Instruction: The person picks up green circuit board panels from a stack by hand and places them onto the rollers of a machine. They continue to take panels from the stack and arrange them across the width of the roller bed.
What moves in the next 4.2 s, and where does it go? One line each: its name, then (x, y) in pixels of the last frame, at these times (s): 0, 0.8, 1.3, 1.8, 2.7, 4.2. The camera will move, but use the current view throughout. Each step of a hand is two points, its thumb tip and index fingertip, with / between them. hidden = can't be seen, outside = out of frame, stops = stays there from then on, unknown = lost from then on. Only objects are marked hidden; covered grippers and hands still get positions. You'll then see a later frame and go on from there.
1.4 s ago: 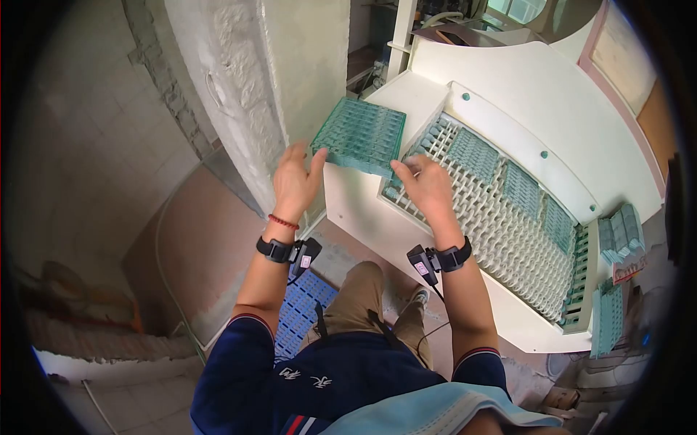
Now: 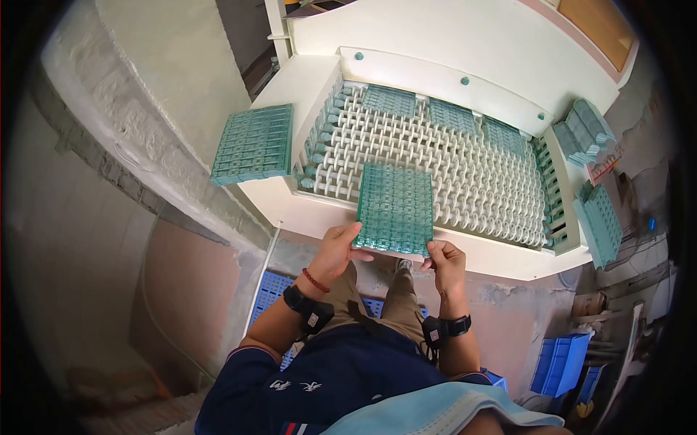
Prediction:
green circuit board panel: (395, 208) (381, 168) (381, 158) (389, 107) stops
green circuit board panel: hidden (454, 183) (453, 123) stops
green circuit board panel: hidden (454, 183) (514, 194) (502, 187) (504, 138) (504, 138)
green circuit board panel: (254, 142) (254, 142) (254, 142) (254, 142) (254, 143) (406, 208)
left hand: (357, 222)/(372, 227) (352, 181)/(337, 174) (377, 205)/(371, 174) (341, 216)/(334, 191) (229, 173)/(214, 173) (362, 233)/(371, 235)
right hand: (432, 243)/(428, 246) (483, 208)/(480, 218) (541, 220)/(540, 227) (519, 230)/(515, 235) (290, 152)/(293, 159) (439, 242)/(437, 249)

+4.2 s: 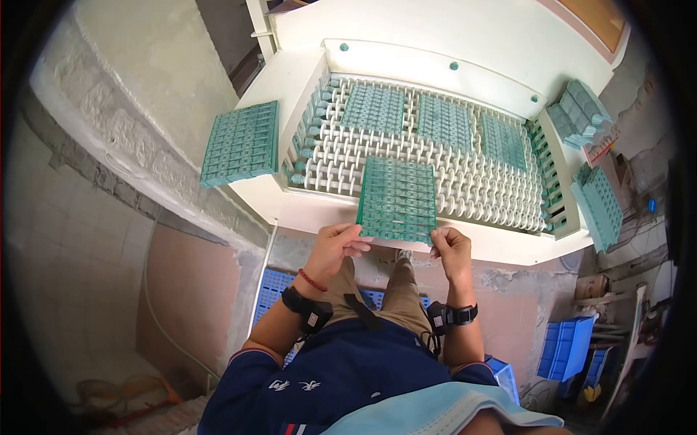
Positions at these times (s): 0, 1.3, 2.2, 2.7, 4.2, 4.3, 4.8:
green circuit board panel: (397, 199) (368, 113) stops
green circuit board panel: hidden (511, 191) (504, 171) stops
green circuit board panel: (241, 142) (241, 142) (241, 142) (241, 142) (374, 204) (373, 201) (356, 177)
left hand: (355, 226)/(364, 228) (351, 214)/(342, 195) (344, 220)/(335, 196) (207, 190)/(190, 185) (335, 233)/(344, 234) (334, 230)/(341, 230) (320, 201)/(326, 204)
right hand: (434, 231)/(432, 239) (524, 218)/(532, 215) (457, 204)/(465, 191) (384, 205)/(388, 189) (411, 235)/(409, 238) (418, 233)/(416, 237) (482, 221)/(480, 222)

